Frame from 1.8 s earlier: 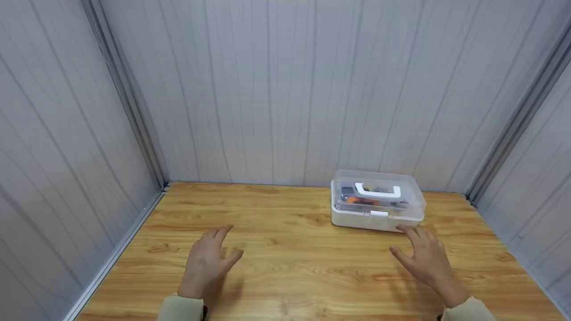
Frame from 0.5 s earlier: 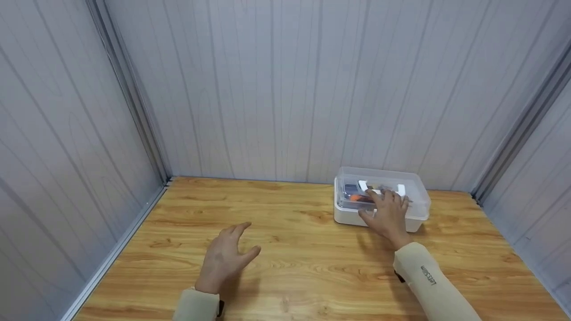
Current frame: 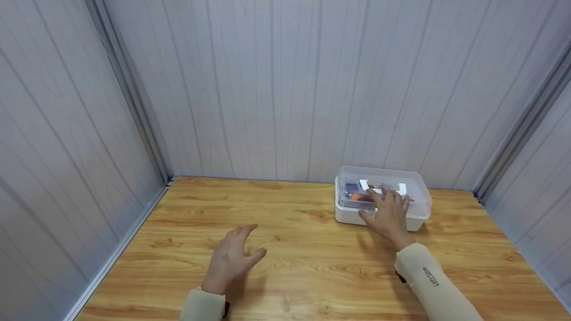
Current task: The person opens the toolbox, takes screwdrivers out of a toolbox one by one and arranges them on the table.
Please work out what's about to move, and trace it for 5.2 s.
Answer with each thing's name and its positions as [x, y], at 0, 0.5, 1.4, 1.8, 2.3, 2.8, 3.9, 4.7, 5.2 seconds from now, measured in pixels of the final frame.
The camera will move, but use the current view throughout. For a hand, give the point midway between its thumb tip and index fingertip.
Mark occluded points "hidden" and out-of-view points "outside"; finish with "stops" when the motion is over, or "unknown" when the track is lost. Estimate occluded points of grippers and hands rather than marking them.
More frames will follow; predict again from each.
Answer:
white toolbox with clear lid: [382, 198] [381, 200] [374, 204] [371, 207] [368, 209] [364, 211] [354, 219] [349, 222] [350, 222]
left hand: [260, 234] [262, 236] [267, 237] [275, 240] [281, 240] [288, 237] [306, 220] [309, 203] [307, 201]
right hand: [360, 199] [359, 200] [354, 207] [351, 210] [348, 213] [345, 216] [338, 227] [355, 216] [370, 209]

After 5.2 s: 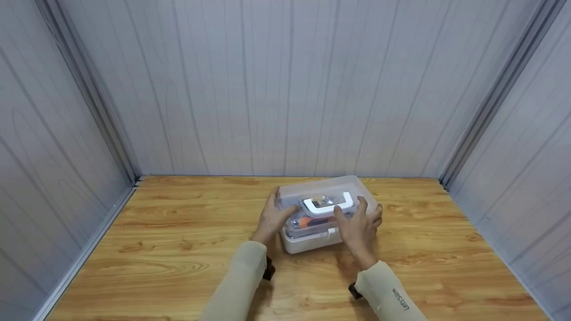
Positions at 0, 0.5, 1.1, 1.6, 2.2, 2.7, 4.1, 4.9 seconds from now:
white toolbox with clear lid: [327, 214] [325, 213] [325, 212] [324, 212] [322, 211] [322, 211] [317, 212] [314, 213]
right hand: [345, 200] [344, 198] [351, 205] [350, 205] [339, 207] [332, 209] stops

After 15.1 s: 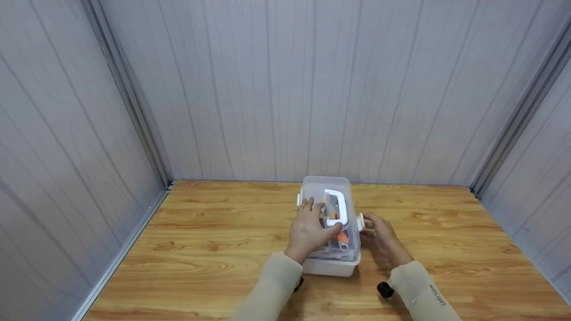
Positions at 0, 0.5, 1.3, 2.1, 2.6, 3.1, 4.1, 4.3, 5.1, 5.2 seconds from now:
left hand: [329, 212] [313, 213] [309, 221] [307, 221] [305, 220] [324, 234] [319, 231] [318, 230] [312, 228] [311, 228]
right hand: [359, 214] [357, 219] [350, 221] [353, 219] [354, 215] [355, 216] [356, 221] [355, 230] stops

